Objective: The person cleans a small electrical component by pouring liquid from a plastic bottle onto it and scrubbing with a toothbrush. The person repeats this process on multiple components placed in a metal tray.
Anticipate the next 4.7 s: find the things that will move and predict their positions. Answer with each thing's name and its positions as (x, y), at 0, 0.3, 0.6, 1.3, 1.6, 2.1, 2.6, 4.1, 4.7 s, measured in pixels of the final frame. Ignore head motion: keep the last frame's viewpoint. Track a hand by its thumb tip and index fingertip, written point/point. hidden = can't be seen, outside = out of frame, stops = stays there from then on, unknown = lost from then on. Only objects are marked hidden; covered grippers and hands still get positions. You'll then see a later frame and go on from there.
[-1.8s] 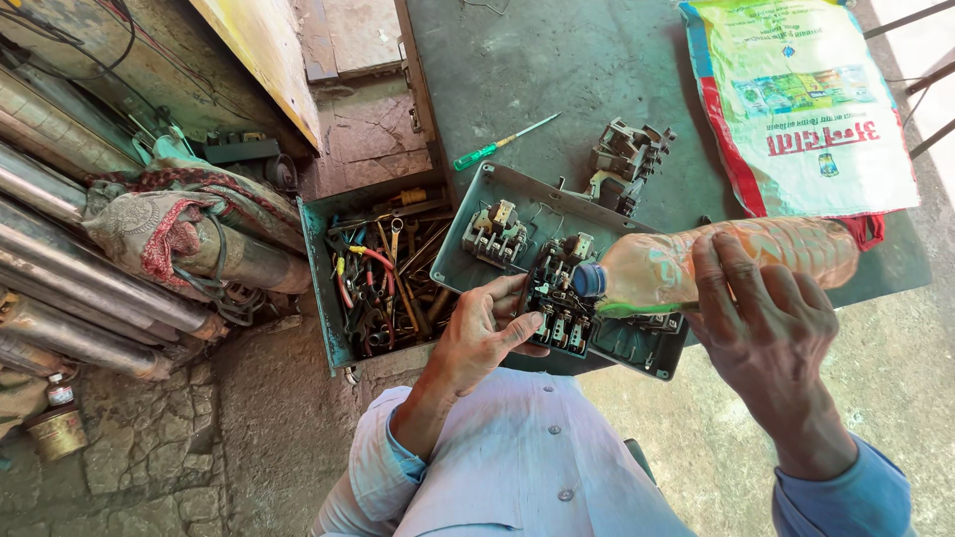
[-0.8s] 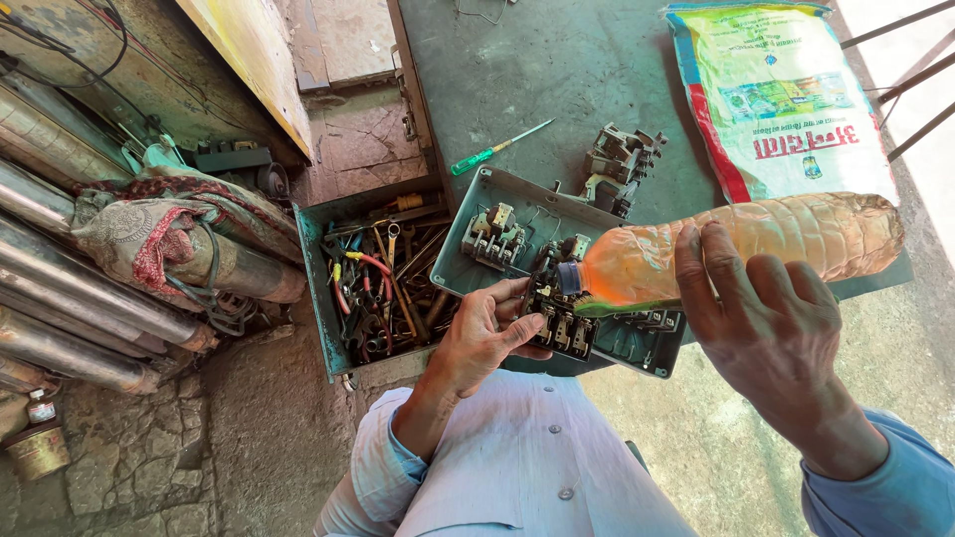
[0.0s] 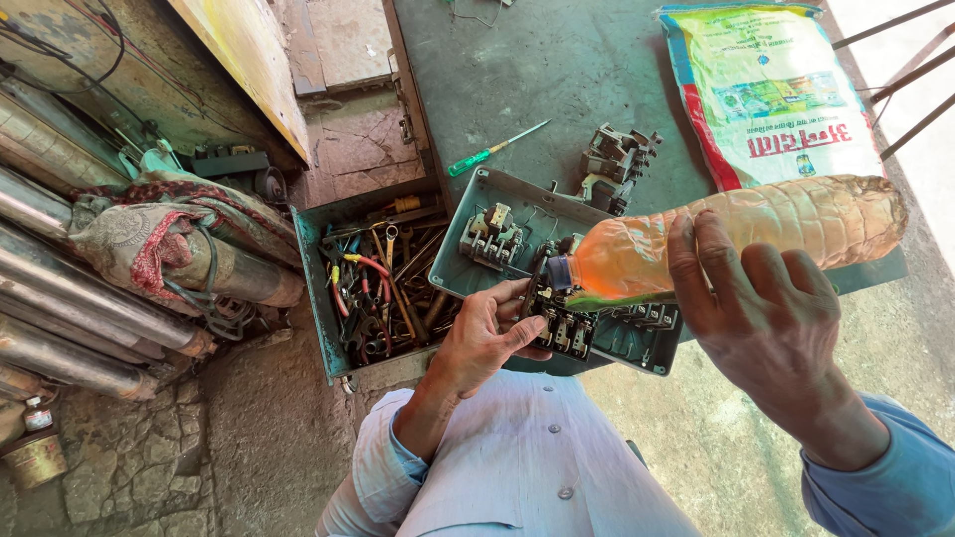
plastic bottle of orange liquid with blue cap: (731, 243) (730, 242) (736, 244) (769, 264) (774, 272) (777, 275) (762, 269) (761, 264) (749, 251)
green toothbrush: (627, 301) (626, 300) (629, 302) (657, 314) (664, 321) (663, 326) (644, 330) (639, 325) (633, 315)
black electrical contactor block: (563, 318) (559, 316) (558, 315) (554, 308) (552, 306) (554, 304) (554, 294) stops
right hand: (698, 250)/(684, 215) (701, 258)/(687, 222) (705, 257)/(695, 224) (735, 267)/(725, 234) (747, 280)/(734, 246) (746, 284)/(734, 250) (726, 282)/(710, 247) (722, 278)/(706, 240) (708, 265)/(694, 233)

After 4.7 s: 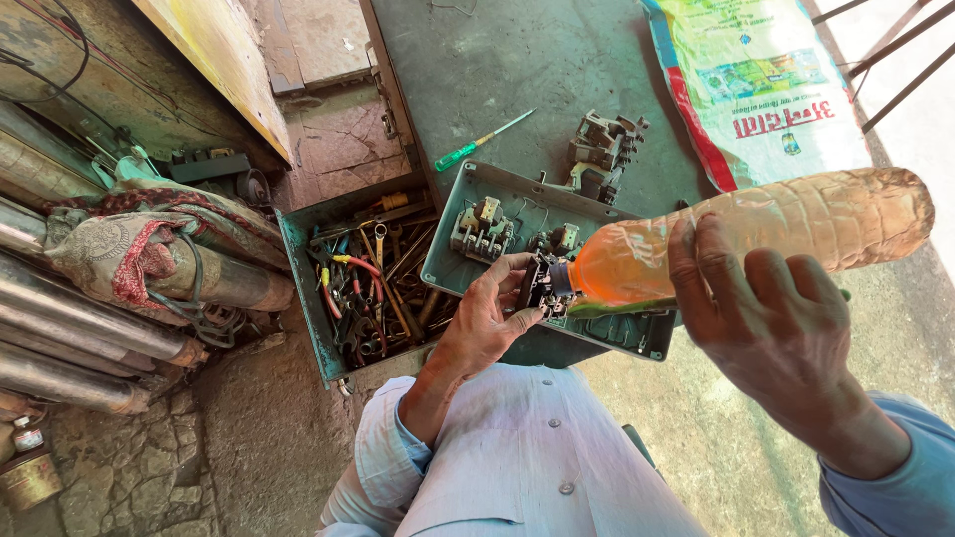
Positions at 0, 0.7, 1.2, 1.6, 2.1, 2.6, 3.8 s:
plastic bottle of orange liquid with blue cap: (746, 240) (744, 255) (732, 187) (703, 148) (719, 163) stops
green toothbrush: (630, 307) (655, 298) (786, 192) (753, 148) (781, 214) (574, 292) (586, 345)
black electrical contactor block: (548, 285) (553, 277) (555, 281) (552, 277) (549, 283) (550, 317) (585, 282)
left hand: (542, 313)/(538, 263) (539, 307)/(535, 257) (537, 312)/(532, 261) (536, 304)/(528, 259) (529, 293)/(524, 257) (533, 314)/(528, 281) (555, 307)/(572, 262)
right hand: (703, 254)/(688, 222) (700, 278)/(710, 233) (702, 201)/(741, 178) (682, 146)/(715, 140) (780, 241)/(760, 214) (599, 302)/(601, 291) (600, 347)/(572, 328)

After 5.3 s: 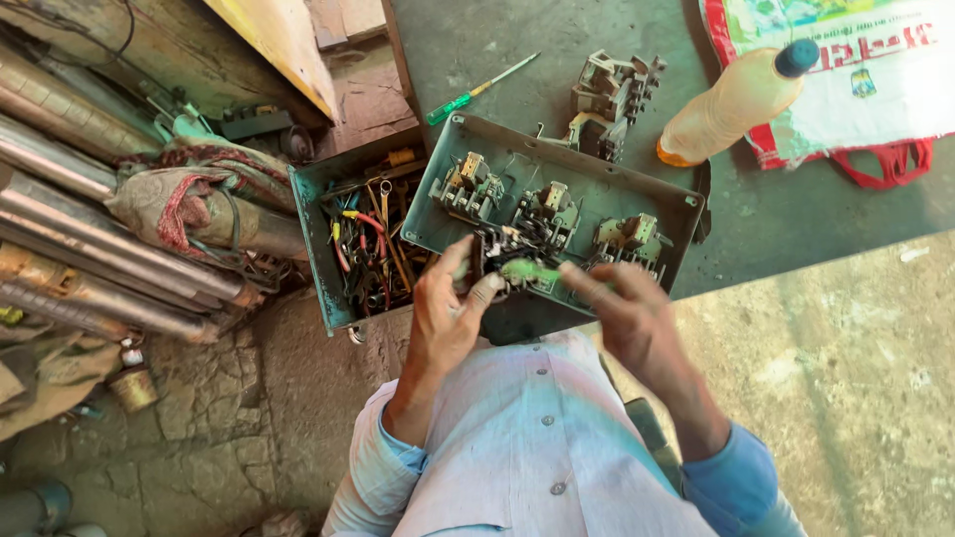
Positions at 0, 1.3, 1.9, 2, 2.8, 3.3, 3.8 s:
green toothbrush: (549, 274) (489, 244) (480, 235) (503, 230) (514, 238) (500, 248) (513, 250)
black electrical contactor block: (512, 261) (464, 261) (469, 249) (461, 252) (454, 254) (466, 253) (462, 254)
left hand: (499, 276)/(484, 236) (441, 263)/(449, 225) (447, 257)/(437, 215) (442, 257)/(439, 217) (433, 253)/(438, 216) stops
right hand: (605, 302)/(570, 271) (546, 268)/(508, 237) (541, 273)/(500, 232) (554, 264)/(516, 224) (563, 269)/(526, 227) (552, 280)/(522, 249) (553, 275)/(529, 244)

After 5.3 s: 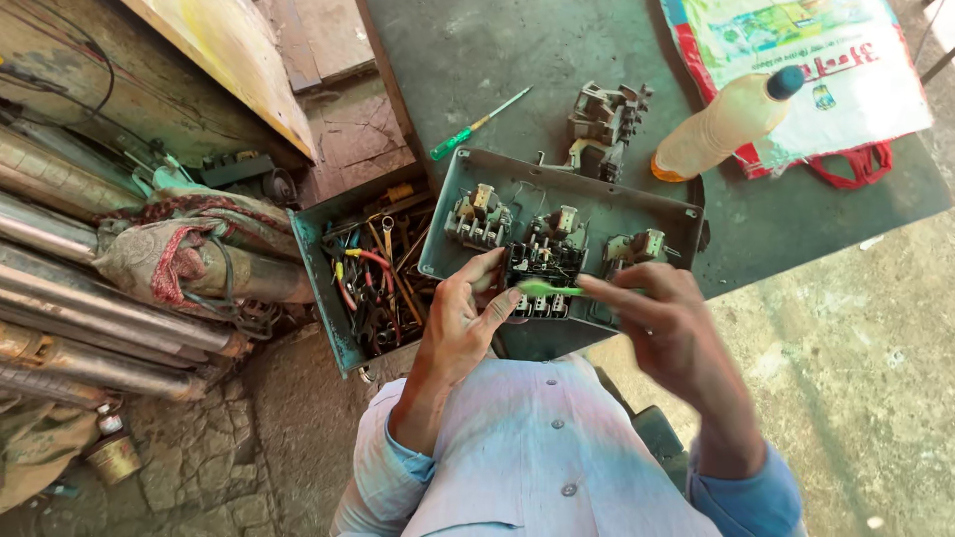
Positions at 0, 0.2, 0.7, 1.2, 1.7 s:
green toothbrush: (567, 291) (600, 289) (570, 294) (558, 301) (540, 299)
black electrical contactor block: (539, 285) (534, 282) (536, 276) (530, 258) (518, 239)
left hand: (516, 293)/(509, 250) (511, 287)/(510, 246) (505, 279)/(506, 244) (505, 271)/(499, 244) (497, 258)/(486, 237)
right hand: (629, 313)/(592, 287) (637, 301)/(608, 273) (621, 318)/(591, 287) (606, 324)/(573, 293) (576, 343)/(555, 298)

